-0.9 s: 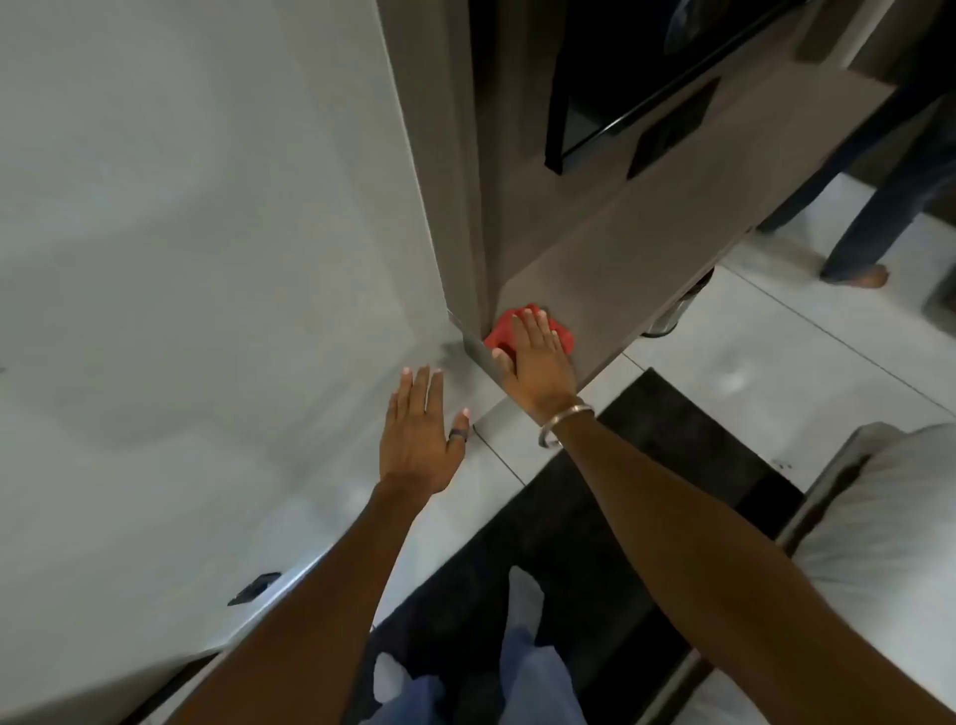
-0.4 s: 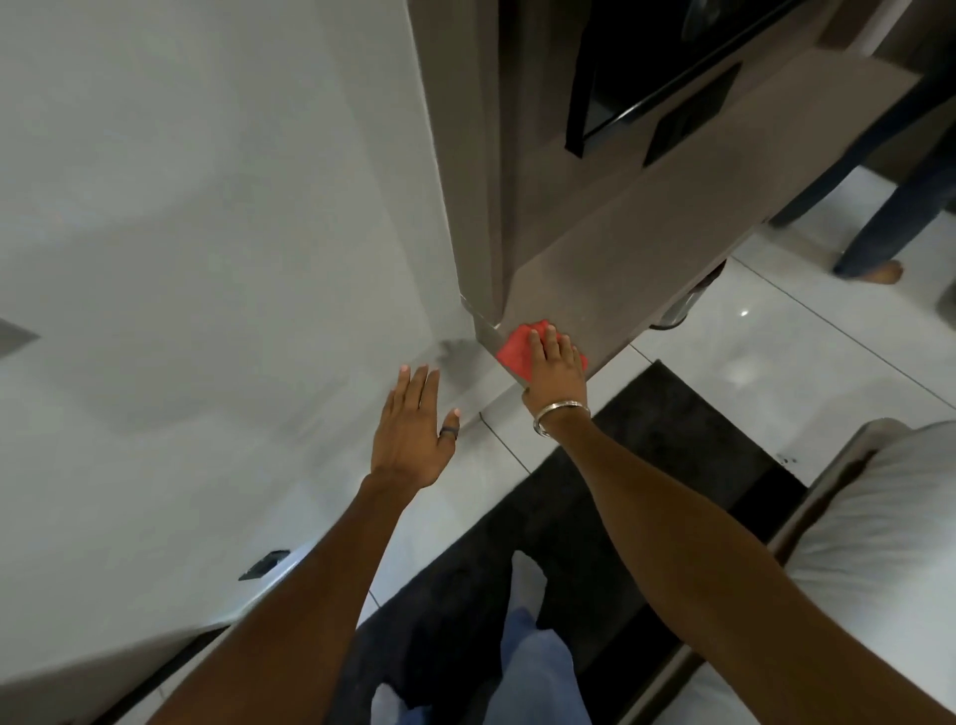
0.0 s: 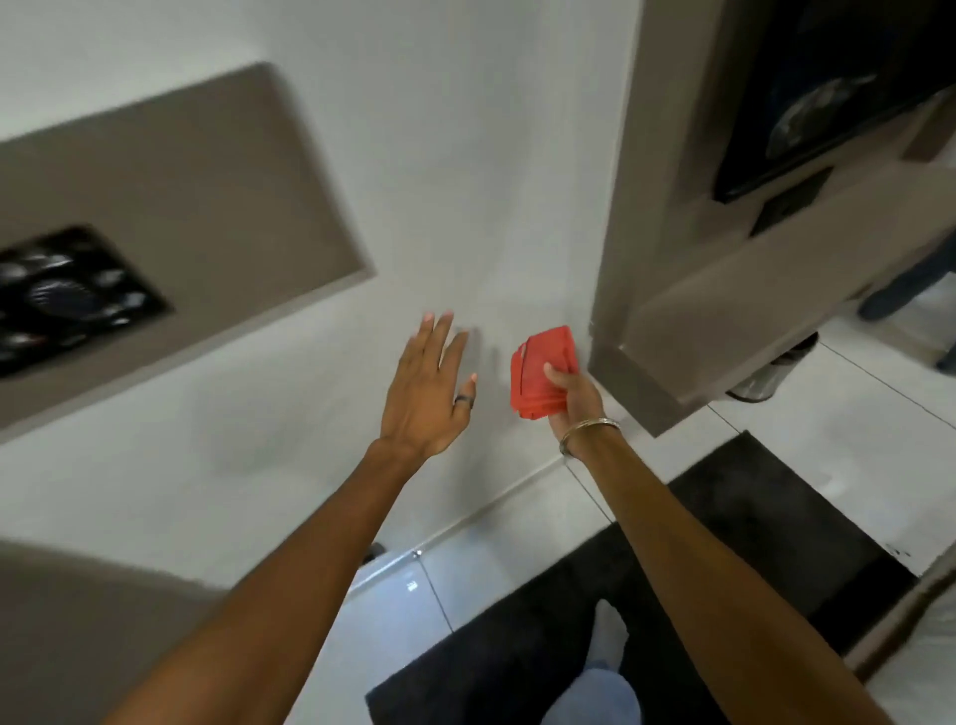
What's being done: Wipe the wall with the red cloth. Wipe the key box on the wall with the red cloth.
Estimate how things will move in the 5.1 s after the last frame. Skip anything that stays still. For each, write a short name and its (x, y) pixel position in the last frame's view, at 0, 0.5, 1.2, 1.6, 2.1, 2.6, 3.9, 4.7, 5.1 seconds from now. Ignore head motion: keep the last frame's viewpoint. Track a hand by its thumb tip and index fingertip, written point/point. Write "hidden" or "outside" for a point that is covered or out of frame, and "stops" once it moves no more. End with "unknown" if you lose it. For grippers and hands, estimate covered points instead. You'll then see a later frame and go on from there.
red cloth: (544, 372) (128, 245) (94, 289) (96, 300) (99, 298) (68, 280) (74, 262) (23, 313) outside
left hand: (461, 374)/(450, 330) outside outside outside outside outside outside outside outside
right hand: (528, 372)/(529, 357) (146, 293)/(104, 193) (73, 326)/(40, 270) (74, 335)/(42, 284) (82, 338)/(52, 287) (41, 310)/(13, 251) (44, 300)/(17, 242) outside outside

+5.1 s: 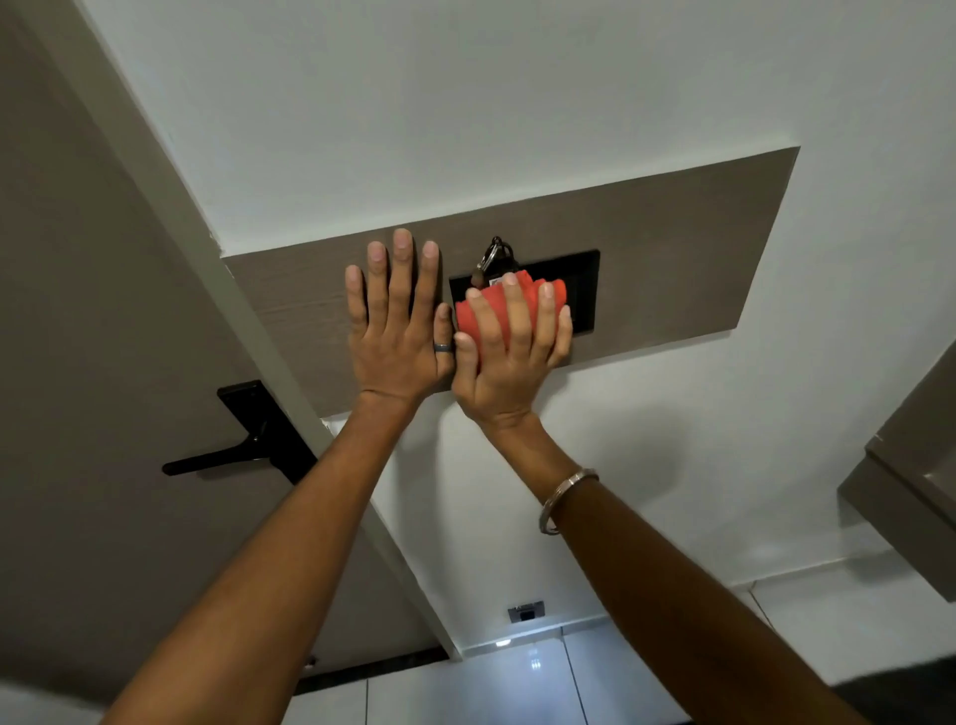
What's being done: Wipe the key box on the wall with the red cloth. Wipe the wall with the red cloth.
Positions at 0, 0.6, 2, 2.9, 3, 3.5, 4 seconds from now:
red cloth: (509, 308) (506, 310) (572, 275) (575, 282) (571, 254) (719, 295) outside
left hand: (433, 300)/(409, 241) (434, 303)/(413, 246) (431, 302)/(410, 244) (434, 302)/(416, 244) (434, 304)/(416, 245) (582, 376)/(581, 324) (895, 454)/(863, 414)
right hand: (475, 324)/(483, 282) (466, 324)/(477, 282) (544, 294)/(550, 244) (538, 297)/(541, 249) (534, 279)/(539, 230) (722, 318)/(742, 267) outside

